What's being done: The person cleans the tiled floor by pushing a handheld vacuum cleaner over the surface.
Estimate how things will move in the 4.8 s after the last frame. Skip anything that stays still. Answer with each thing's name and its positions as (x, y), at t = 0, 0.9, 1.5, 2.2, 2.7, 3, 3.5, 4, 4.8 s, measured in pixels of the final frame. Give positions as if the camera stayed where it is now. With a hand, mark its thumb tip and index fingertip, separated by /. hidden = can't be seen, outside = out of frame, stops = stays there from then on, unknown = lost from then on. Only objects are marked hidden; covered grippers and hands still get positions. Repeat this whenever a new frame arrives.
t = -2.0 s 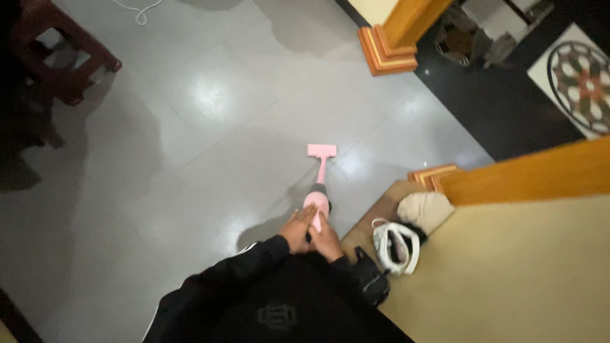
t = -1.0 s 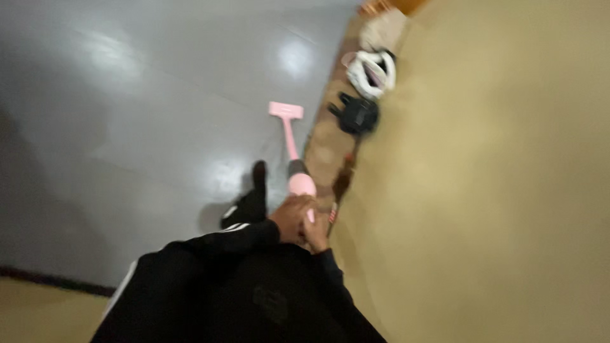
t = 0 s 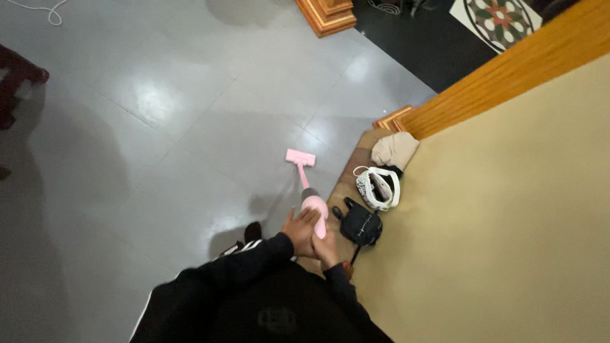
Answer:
pink handheld stick vacuum cleaner: (312, 196) (349, 94) (342, 103) (319, 179) (304, 274) (297, 317) (290, 305) (302, 227) (325, 107)
left hand: (318, 255)/(318, 212) (367, 132)/(359, 103) (361, 143)/(351, 112) (321, 232)/(324, 195) outside/(311, 297) outside outside/(294, 331) (299, 287)/(304, 243) (342, 146)/(333, 115)
right hand: (312, 226)/(317, 213) (354, 117)/(351, 106) (347, 131)/(346, 116) (317, 216)/(325, 200) (297, 319)/(306, 299) outside outside/(294, 329) (296, 265)/(308, 246) (330, 134)/(333, 123)

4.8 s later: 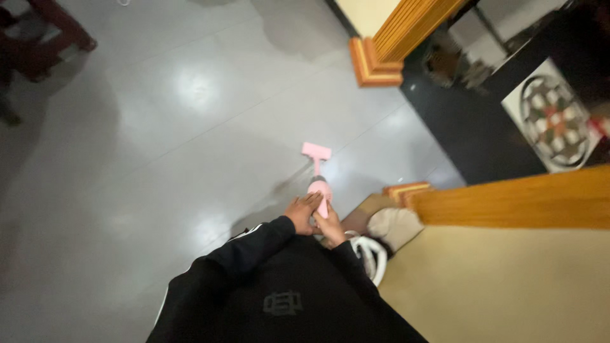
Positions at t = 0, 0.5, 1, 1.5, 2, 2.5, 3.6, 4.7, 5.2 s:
pink handheld stick vacuum cleaner: (318, 182) (337, 172) (287, 229) (250, 319) outside outside (319, 217) (394, 123) (361, 110)
left hand: (319, 231)/(322, 194) (348, 219)/(346, 184) (266, 287)/(278, 241) outside/(247, 336) outside outside (298, 276)/(320, 236) (397, 159)/(406, 133) (377, 151)/(369, 129)
right hand: (314, 211)/(323, 197) (337, 198)/(337, 188) (266, 263)/(288, 247) outside outside outside (299, 247)/(321, 235) (385, 151)/(398, 143) (364, 138)/(366, 119)

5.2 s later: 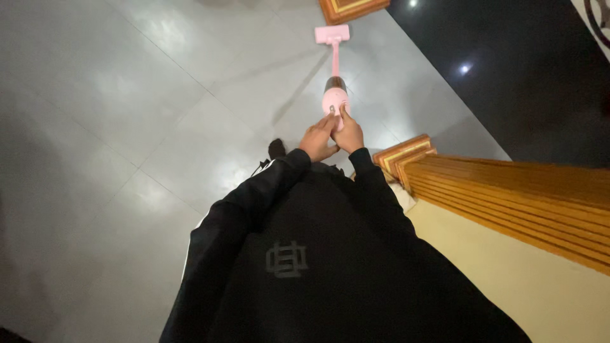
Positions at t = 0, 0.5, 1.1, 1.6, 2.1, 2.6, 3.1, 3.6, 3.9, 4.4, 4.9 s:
pink handheld stick vacuum cleaner: (335, 89) (261, 145) (223, 217) (132, 280) (167, 257) (231, 225) (195, 249) (93, 322) outside outside outside
left hand: (338, 148)/(337, 117) (303, 193)/(273, 150) (290, 218)/(260, 198) (192, 254)/(148, 253) (227, 226)/(177, 234) (291, 199)/(248, 203) (254, 219)/(211, 229) (155, 290)/(106, 308) (104, 311)/(47, 333) outside (8, 326)/outside
right hand: (331, 126)/(342, 102) (285, 182)/(276, 152) (271, 225)/(263, 213) (170, 264)/(165, 253) (198, 248)/(181, 233) (269, 208)/(249, 198) (236, 231)/(210, 217) (141, 301)/(106, 292) (84, 327)/(38, 330) outside outside

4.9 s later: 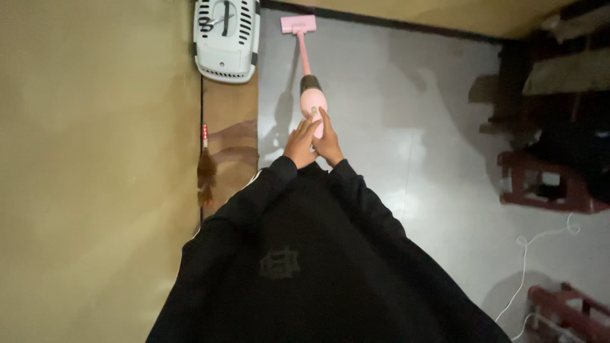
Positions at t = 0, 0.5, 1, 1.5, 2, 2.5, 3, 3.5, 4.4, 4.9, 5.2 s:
pink handheld stick vacuum cleaner: (311, 90) (311, 174) (346, 275) (347, 301) (321, 246) (297, 156) (299, 54) (309, 23) (308, 161) (346, 218) (373, 240)
left hand: (319, 152)/(319, 119) (318, 234)/(316, 199) (355, 331)/(362, 297) outside/(366, 326) (338, 298)/(338, 261) (314, 217)/(306, 179) (324, 115)/(319, 71) (332, 86)/(330, 38) (327, 217)/(324, 181) (368, 260)/(359, 226) (386, 279)/(389, 253)
right hand: (310, 134)/(321, 108) (309, 211)/(318, 187) (349, 311)/(362, 291) (353, 337)/(362, 314) (330, 285)/(333, 260) (305, 196)/(314, 170) (310, 91)/(322, 69) (320, 55)/(334, 40) (313, 189)/(327, 167) (361, 250)/(367, 226) (381, 269)/(392, 246)

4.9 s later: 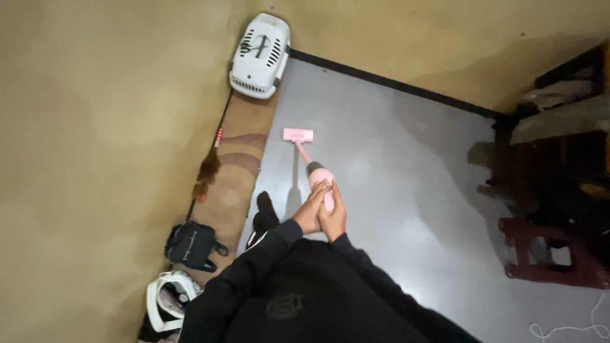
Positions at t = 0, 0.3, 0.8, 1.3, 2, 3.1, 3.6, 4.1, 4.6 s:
pink handheld stick vacuum cleaner: (316, 171) (338, 193) (328, 157) (324, 105) (342, 53) (337, 219) outside outside outside
left hand: (333, 228)/(329, 187) (348, 247)/(353, 210) (334, 209)/(339, 176) (314, 151)/(327, 124) (337, 97)/(345, 68) (297, 269)/(335, 236) outside outside outside
right hand: (325, 204)/(335, 182) (341, 221)/(356, 203) (327, 187)/(341, 170) (315, 132)/(332, 122) (338, 83)/(350, 67) (316, 240)/(339, 234) outside outside outside

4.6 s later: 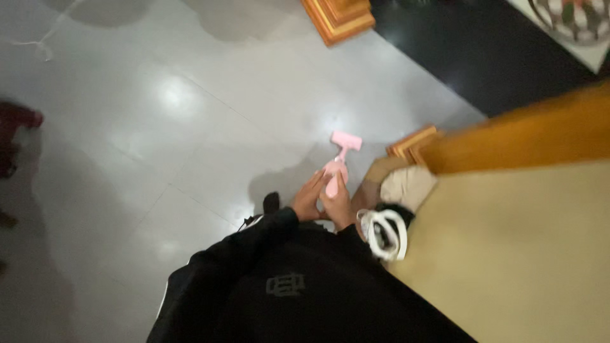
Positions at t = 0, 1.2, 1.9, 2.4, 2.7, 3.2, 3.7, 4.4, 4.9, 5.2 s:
pink handheld stick vacuum cleaner: (337, 164) (335, 299) (339, 183) (347, 118) (357, 89) (349, 108) (321, 182) (306, 319) (300, 329) (303, 301)
left hand: (332, 214)/(330, 174) outside (339, 243)/(349, 205) (349, 171)/(352, 134) (368, 136)/(365, 102) (357, 164)/(358, 126) (322, 238)/(327, 206) outside outside outside/(314, 329)
right hand: (322, 193)/(339, 170) outside/(337, 328) (334, 221)/(346, 198) (341, 154)/(353, 133) (359, 126)/(366, 101) (351, 145)/(360, 122) (316, 215)/(335, 196) outside/(320, 337) outside/(308, 340) (297, 341)/(316, 310)

